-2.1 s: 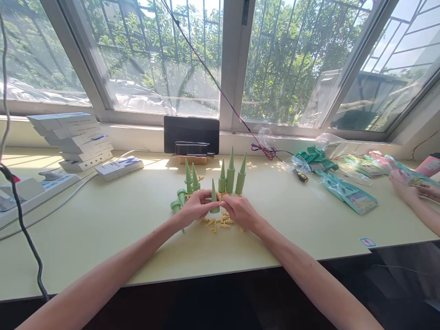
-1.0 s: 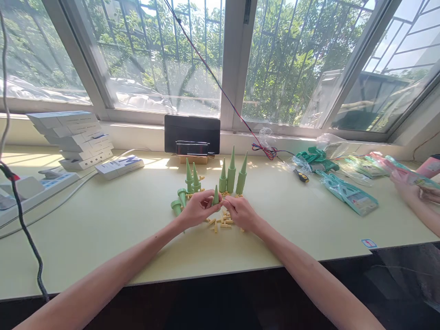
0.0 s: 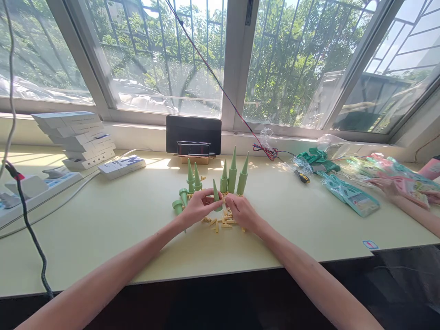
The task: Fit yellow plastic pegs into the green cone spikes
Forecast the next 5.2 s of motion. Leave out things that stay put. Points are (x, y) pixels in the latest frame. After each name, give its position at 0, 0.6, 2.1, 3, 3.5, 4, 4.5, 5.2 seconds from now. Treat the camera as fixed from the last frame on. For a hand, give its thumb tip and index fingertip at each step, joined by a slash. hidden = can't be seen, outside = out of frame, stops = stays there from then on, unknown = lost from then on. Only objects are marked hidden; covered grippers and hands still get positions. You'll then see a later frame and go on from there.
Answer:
green cone spike: (216, 192) (216, 193) (218, 198) (217, 199) (216, 196) (214, 187) (177, 172) (181, 177)
left hand: (225, 201)/(222, 201) (224, 202)/(222, 202) (222, 205)/(220, 204) (222, 204)/(215, 209) (223, 202)/(221, 200) (219, 194)/(219, 194) (187, 176)/(188, 177) (185, 178)/(186, 176)

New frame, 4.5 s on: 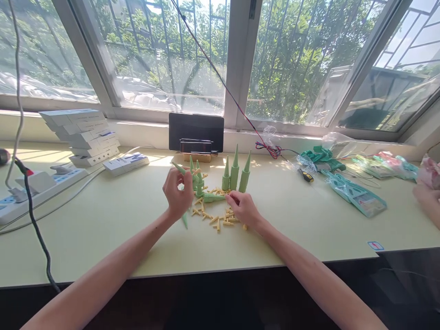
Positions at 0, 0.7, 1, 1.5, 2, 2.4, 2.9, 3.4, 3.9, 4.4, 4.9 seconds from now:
green cone spike: (179, 170) (183, 174) (183, 175) (182, 184) stops
green cone spike: (215, 198) (215, 198) (215, 198) (215, 198) (215, 198) (215, 198) (220, 198) (222, 196) (223, 194) stops
left hand: (189, 174)/(190, 174) (188, 175)/(188, 174) (188, 176)/(189, 176) (185, 176)/(187, 176) (174, 164)/(173, 168) (214, 188)/(213, 190) (215, 202)/(214, 198) (217, 199)/(217, 197) (222, 198)/(222, 192) (222, 202)/(223, 193) (221, 202)/(222, 194)
right hand: (227, 196)/(235, 206) (227, 198)/(236, 207) (226, 197)/(236, 207) (227, 198)/(236, 208) (227, 197)/(236, 207) (231, 193)/(232, 200) (234, 193)/(231, 191) (236, 192)/(233, 188) (237, 188)/(236, 188) (237, 188)/(237, 191) (237, 188)/(237, 192)

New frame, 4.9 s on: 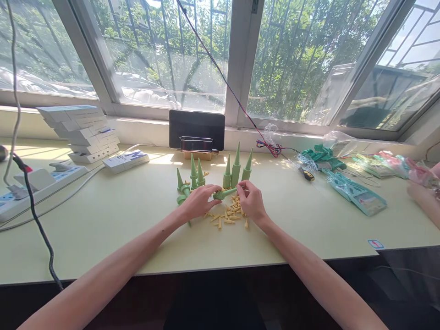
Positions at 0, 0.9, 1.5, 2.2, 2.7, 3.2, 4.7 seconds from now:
green cone spike: (226, 192) (227, 193) (229, 193) (240, 184) (255, 187) stops
green cone spike: hidden hidden (217, 197) (219, 193) (219, 192) (220, 190) (222, 188)
right hand: (238, 186)/(237, 190) (238, 186)/(238, 191) (239, 183)/(242, 192) (257, 175)/(256, 182) (260, 172)/(261, 181) (251, 179)/(255, 184) (230, 198)/(230, 200)

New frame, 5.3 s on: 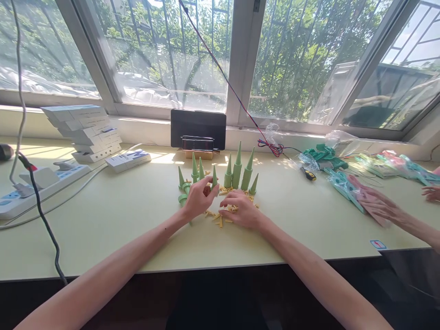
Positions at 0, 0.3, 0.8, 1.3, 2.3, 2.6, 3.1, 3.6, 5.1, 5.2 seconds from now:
green cone spike: (214, 178) (215, 178) (215, 178) (214, 178) (220, 183) (220, 184) (221, 187) stops
yellow plastic peg: hidden hidden (225, 209) (224, 197) stops
left hand: (219, 187)/(218, 185) (219, 185)/(219, 185) (218, 185)/(220, 181) (217, 185)/(220, 180) (221, 190)/(224, 186) (221, 191)/(224, 188) (221, 193)/(225, 188) (222, 194)/(226, 190) (224, 194)/(222, 198) (224, 195)/(222, 198)
right hand: (220, 212)/(220, 211) (218, 216)/(216, 215) (218, 215)/(220, 215) (226, 197)/(226, 201) (230, 193)/(229, 196) (229, 195)/(229, 198) (229, 197)/(229, 203) (229, 197)/(228, 202) (228, 199)/(226, 196) (228, 199)/(225, 197)

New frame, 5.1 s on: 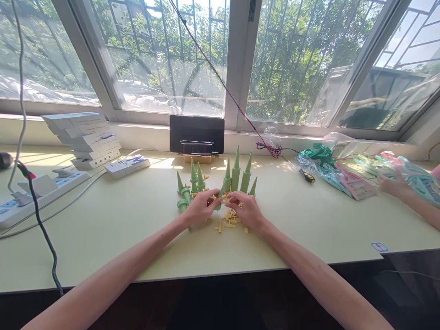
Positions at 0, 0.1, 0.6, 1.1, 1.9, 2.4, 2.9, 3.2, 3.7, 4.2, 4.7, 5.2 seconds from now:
left hand: (223, 199)/(222, 202) (223, 199)/(221, 202) (223, 200)/(226, 198) (226, 206)/(224, 188) (228, 205)/(227, 190) (227, 203)/(227, 188) (227, 207)/(231, 188) (228, 207)/(232, 189) (227, 207)/(232, 191) (227, 208)/(231, 192) stops
right hand: (227, 203)/(225, 201) (228, 203)/(225, 201) (228, 202)/(226, 200) (226, 200)/(228, 198) (224, 202)/(226, 202) (226, 199)/(224, 203) (227, 199)/(224, 207) (226, 201)/(227, 211) (225, 203)/(226, 211) (224, 203)/(228, 211) stops

